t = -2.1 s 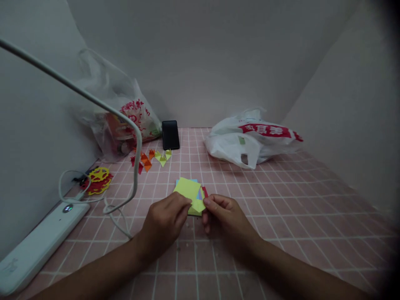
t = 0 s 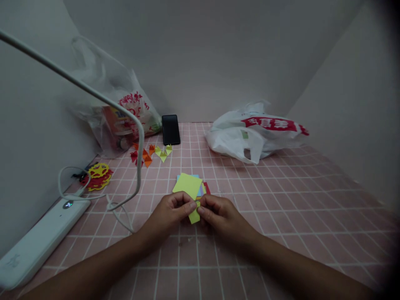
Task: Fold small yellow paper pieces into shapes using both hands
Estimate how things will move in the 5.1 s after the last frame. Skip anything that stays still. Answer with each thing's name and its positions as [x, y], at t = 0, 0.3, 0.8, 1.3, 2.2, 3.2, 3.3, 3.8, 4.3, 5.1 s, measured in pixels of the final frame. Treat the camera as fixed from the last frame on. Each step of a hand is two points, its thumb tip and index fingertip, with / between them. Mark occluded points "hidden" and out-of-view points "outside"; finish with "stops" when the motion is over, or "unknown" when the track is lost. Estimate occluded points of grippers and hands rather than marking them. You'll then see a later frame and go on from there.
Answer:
small folded yellow paper: [194, 214] [195, 214] [196, 214] [198, 215] [202, 212] [201, 203] [201, 203] [198, 202] [198, 201] [200, 204]
left hand: [199, 203]/[193, 211] [200, 204]/[193, 211] [200, 203]/[196, 211] [203, 206]/[195, 216] [204, 210]/[194, 219] [201, 207]/[196, 208] [200, 208]/[196, 211] [198, 204]/[193, 209] [198, 204]/[193, 211] [199, 204]/[195, 211]
right hand: [196, 208]/[200, 218] [195, 209]/[202, 218] [196, 206]/[204, 218] [199, 203]/[205, 216] [203, 201]/[209, 219] [203, 197]/[207, 205] [203, 196]/[205, 206] [199, 202]/[201, 205] [193, 213]/[196, 206] [203, 209]/[201, 193]

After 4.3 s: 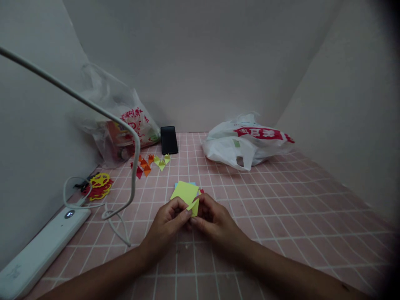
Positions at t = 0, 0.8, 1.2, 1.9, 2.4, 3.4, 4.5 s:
left hand: [193, 210]/[189, 217] [194, 210]/[191, 217] [194, 213]/[192, 218] [192, 220]/[197, 222] [195, 219]/[196, 224] [196, 208]/[189, 213] [188, 221]/[193, 222]
right hand: [190, 219]/[192, 212] [199, 215]/[196, 200] [198, 217]/[193, 200] [199, 216]/[195, 199] [200, 217]/[195, 201] [199, 208]/[200, 214] [203, 212]/[203, 217]

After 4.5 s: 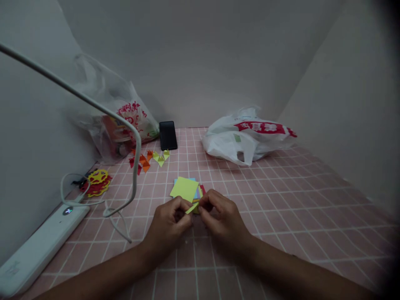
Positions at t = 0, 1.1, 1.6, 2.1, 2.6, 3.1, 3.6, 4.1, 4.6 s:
left hand: [188, 217]/[192, 218] [194, 205]/[193, 206] [193, 209]/[193, 211] [189, 208]/[192, 212] [189, 207]/[192, 212] [185, 205]/[188, 208] [182, 203]/[185, 206] [183, 199]/[182, 203] [193, 204]/[189, 200]
right hand: [203, 208]/[202, 213] [201, 205]/[200, 210] [200, 206]/[200, 210] [195, 205]/[197, 212] [194, 208]/[196, 215] [197, 204]/[201, 211] [196, 205]/[199, 208] [196, 210]/[195, 215] [199, 209]/[197, 217]

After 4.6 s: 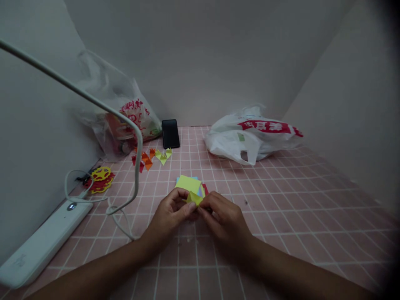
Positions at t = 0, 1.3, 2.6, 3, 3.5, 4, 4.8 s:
small folded yellow paper: [194, 199] [196, 214] [198, 218] stops
left hand: [197, 203]/[192, 199] [196, 208]/[194, 206] [200, 212]/[197, 209] [201, 205]/[198, 210] stops
right hand: [202, 208]/[200, 216] [196, 202]/[201, 209] [196, 205]/[201, 207] stops

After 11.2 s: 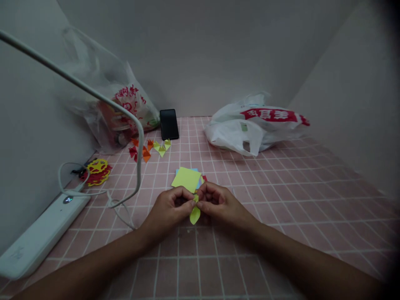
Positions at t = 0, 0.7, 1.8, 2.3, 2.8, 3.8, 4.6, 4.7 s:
small folded yellow paper: [195, 212] [196, 212] [196, 211] [200, 196] [196, 191] [193, 189] [193, 193] [192, 192]
left hand: [199, 202]/[197, 204] [198, 201]/[196, 204] [199, 201]/[197, 204] [202, 204]/[199, 184] [201, 201]/[192, 185] [194, 191]/[188, 184] [188, 186]/[188, 188] [188, 185]/[188, 188]
right hand: [192, 205]/[201, 202] [192, 208]/[201, 202] [196, 199]/[201, 202] [205, 187]/[212, 194] [203, 191]/[210, 198] [198, 196]/[204, 202] [196, 201]/[202, 207] [195, 200]/[201, 208]

